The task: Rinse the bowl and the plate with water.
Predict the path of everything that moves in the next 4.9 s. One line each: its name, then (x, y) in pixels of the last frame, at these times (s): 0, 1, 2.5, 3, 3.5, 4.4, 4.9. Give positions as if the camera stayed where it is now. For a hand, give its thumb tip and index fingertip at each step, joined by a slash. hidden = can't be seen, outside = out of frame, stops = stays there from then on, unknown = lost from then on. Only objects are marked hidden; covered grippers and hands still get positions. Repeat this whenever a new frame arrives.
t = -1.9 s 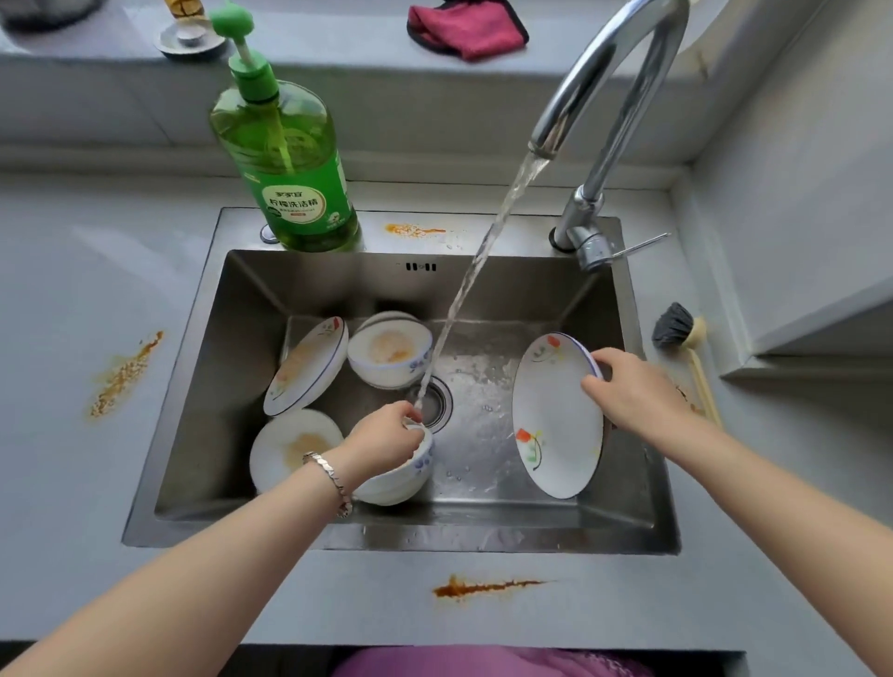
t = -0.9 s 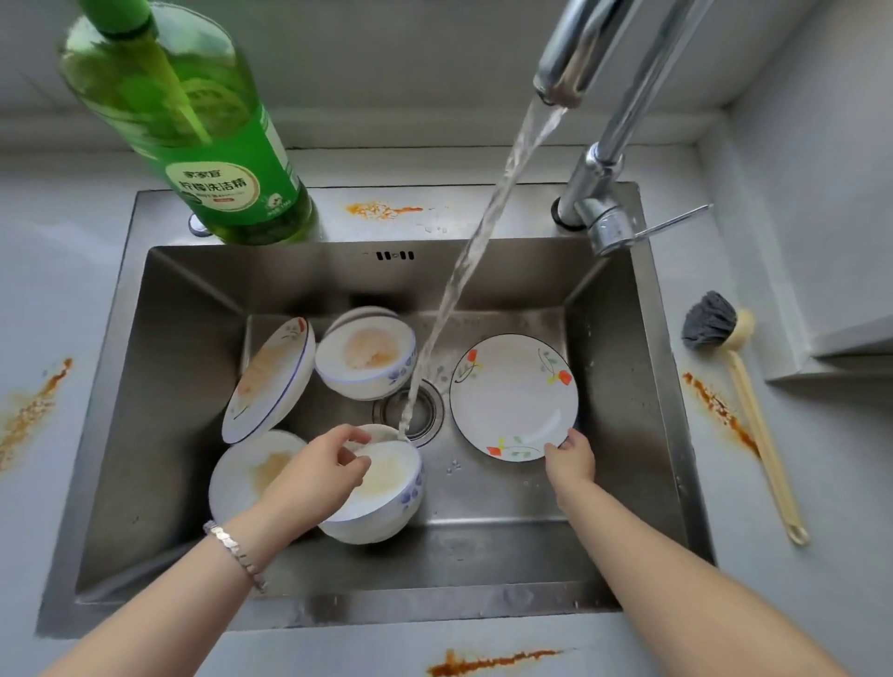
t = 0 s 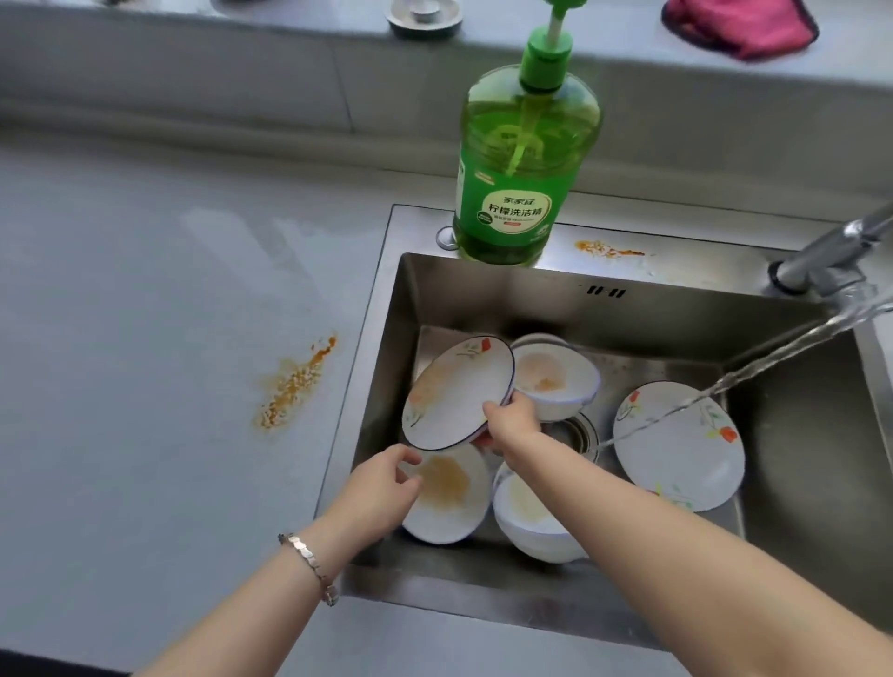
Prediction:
white plate with orange flowers and blue rim: (458, 392) (693, 406) (674, 388) (634, 418) (599, 423) (814, 386) (780, 409)
left hand: (421, 469)/(422, 453) (620, 382)/(648, 389) (576, 365)/(586, 368) (560, 365)/(572, 389) (529, 382)/(540, 398) (796, 330)/(780, 269) (762, 338)/(699, 361)
right hand: (486, 406)/(485, 393) (701, 416)/(707, 348) (789, 424)/(799, 343) (728, 474)/(699, 413) (682, 541)/(644, 451) (832, 399)/(839, 372) (863, 385)/(825, 359)

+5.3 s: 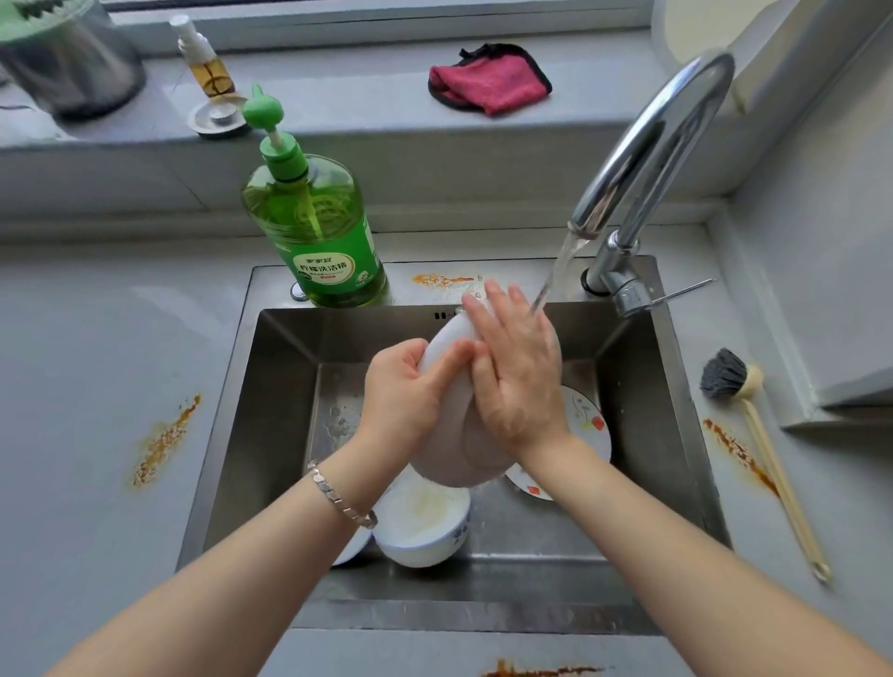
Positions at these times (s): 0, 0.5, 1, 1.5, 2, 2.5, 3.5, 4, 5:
white plate with orange flowers and blue rim: (474, 398) (476, 379) (476, 373) (512, 412) (426, 426) (503, 428) (533, 421) (601, 470) (555, 447)
left hand: (467, 340)/(433, 383) (462, 317)/(439, 367) (445, 315)/(435, 365) (464, 373)/(442, 372) (382, 408)/(353, 398) (434, 382)/(447, 407) (412, 450)/(420, 416) (420, 489)/(428, 460) (396, 486)/(405, 463)
right hand: (475, 337)/(467, 292) (495, 308)/(521, 275) (459, 388)/(484, 333) (565, 395)/(570, 369) (457, 403)/(470, 383) (534, 472)/(537, 434) (568, 405)/(564, 354) (631, 443)/(641, 413) (586, 503)/(586, 481)

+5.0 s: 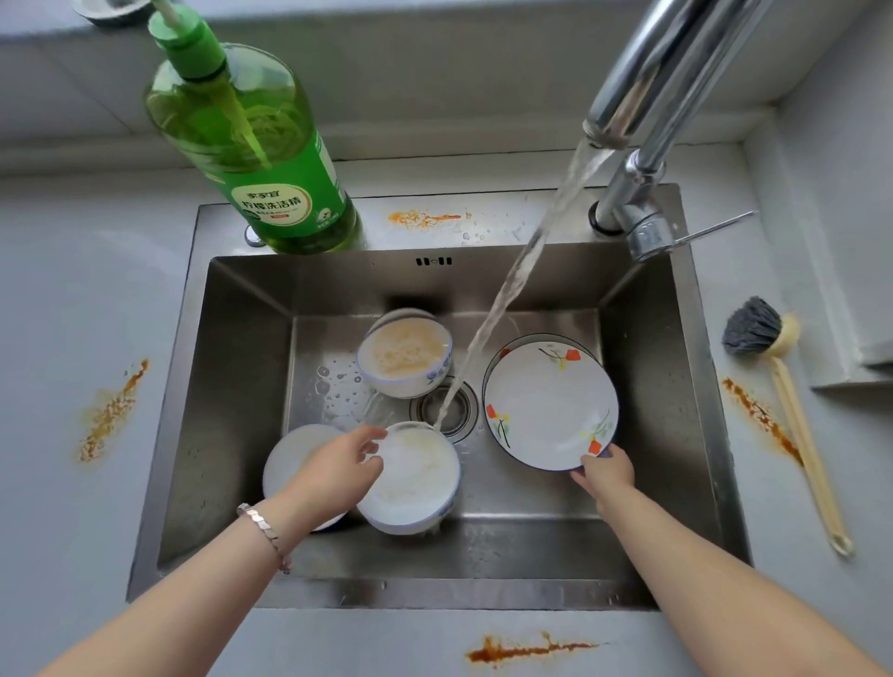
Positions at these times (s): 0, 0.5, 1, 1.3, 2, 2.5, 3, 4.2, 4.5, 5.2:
white bowl with blue flowers: (409, 477) (402, 477) (364, 457) (316, 449) (397, 381) (432, 345) (402, 355) (449, 361) (493, 344) (487, 355)
left hand: (375, 455)/(385, 428) (335, 488)/(346, 460) (332, 470)/(320, 438) (291, 438)/(264, 382) (359, 365)/(328, 315) (372, 317)/(366, 272) (355, 362)/(321, 307) (406, 358)/(399, 312) (435, 262)/(454, 254) (463, 322)/(463, 323)
right hand: (583, 463)/(584, 439) (438, 493)/(433, 478) (424, 481)/(417, 439) (403, 482)/(413, 445) (449, 447)/(410, 351) (446, 449)/(387, 364) (447, 430)/(361, 409) (480, 322)/(463, 336) (517, 310)/(511, 342) (556, 297)/(510, 315)

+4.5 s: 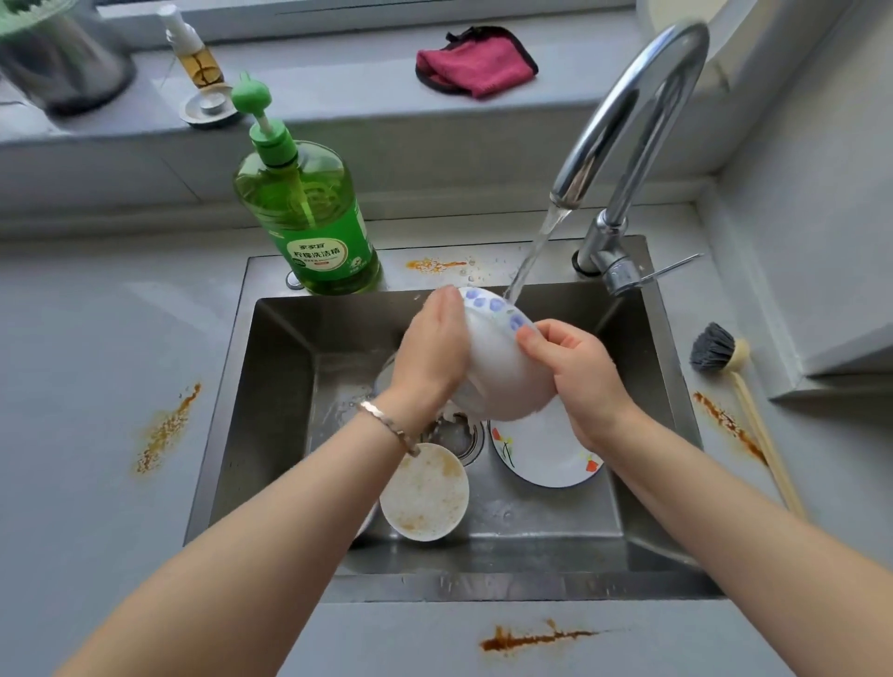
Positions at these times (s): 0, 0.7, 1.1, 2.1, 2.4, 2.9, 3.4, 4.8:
white bowl with blue flowers: (495, 353) (492, 366) (540, 376) (489, 400) (486, 371) (485, 379) (492, 466) (547, 423)
left hand: (449, 293)/(463, 289) (471, 339)/(472, 341) (538, 352)/(518, 347) (441, 373)/(467, 369) (431, 389)/(434, 306) (375, 430)/(388, 434) (374, 490)/(382, 489) (392, 476)/(397, 471)
right hand: (514, 326)/(510, 349) (545, 321)/(509, 335) (564, 365)/(549, 363) (488, 453)/(498, 361) (528, 376)/(495, 383) (521, 387)/(514, 376) (486, 461)/(502, 403) (561, 469)/(565, 451)

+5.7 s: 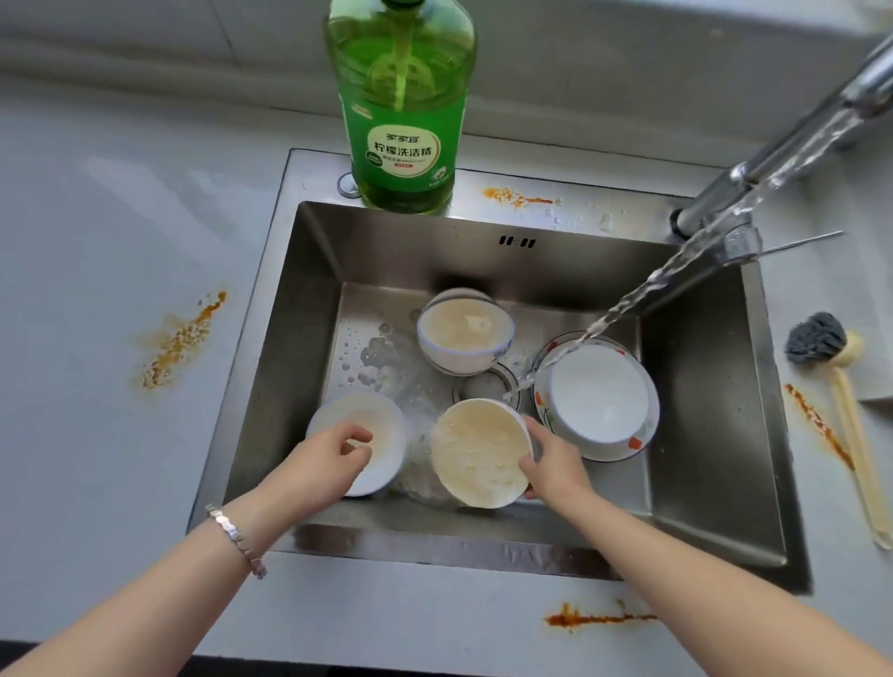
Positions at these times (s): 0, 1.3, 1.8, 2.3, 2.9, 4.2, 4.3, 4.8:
white bowl with thin line pattern: (481, 452) (583, 326) (579, 323) (548, 321) (430, 324) (575, 327) (584, 323) (657, 326)
left hand: (364, 446)/(375, 438) (529, 328)/(512, 292) (521, 315)/(516, 275) (509, 303)/(499, 253) (467, 333)/(433, 248) (496, 269)/(508, 291) (509, 285)/(512, 283) (632, 269)/(619, 246)
right hand: (529, 461)/(514, 410) (627, 368)/(616, 325) (561, 390)/(522, 387) (564, 397)/(521, 383) (578, 423)/(550, 363) (594, 320)/(575, 347) (617, 304)/(597, 316) (664, 298)/(658, 314)

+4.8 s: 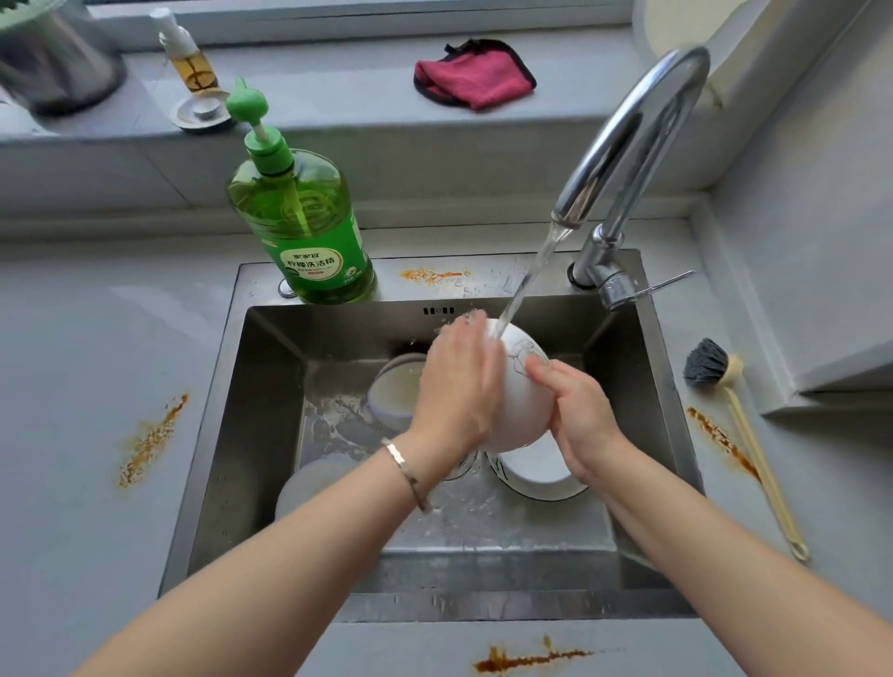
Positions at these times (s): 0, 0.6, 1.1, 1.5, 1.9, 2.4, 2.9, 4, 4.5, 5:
white bowl with thin line pattern: (508, 385) (496, 361) (494, 358) (470, 373) (491, 380) (481, 413) (527, 466) (541, 432) stops
white bowl with blue flowers: (403, 396) (403, 396) (403, 396) (403, 396) (403, 396) (403, 396) (403, 396) (403, 396) (409, 389) (375, 406)
left hand: (489, 338)/(488, 316) (509, 396)/(479, 334) (484, 309)/(472, 286) (458, 318)/(457, 352) (437, 381)/(451, 357) (382, 469)/(386, 476) (400, 498)/(404, 500) (403, 482)/(405, 478) (402, 407)/(404, 419) (353, 432)/(337, 415)
right hand: (521, 358)/(513, 373) (538, 333)/(507, 337) (510, 330)/(498, 347) (473, 390)/(488, 409) (538, 385)/(513, 372) (505, 414)/(522, 355) (527, 476)/(533, 407) (566, 452)/(583, 445) (498, 420)/(500, 415) (508, 438)/(500, 429)

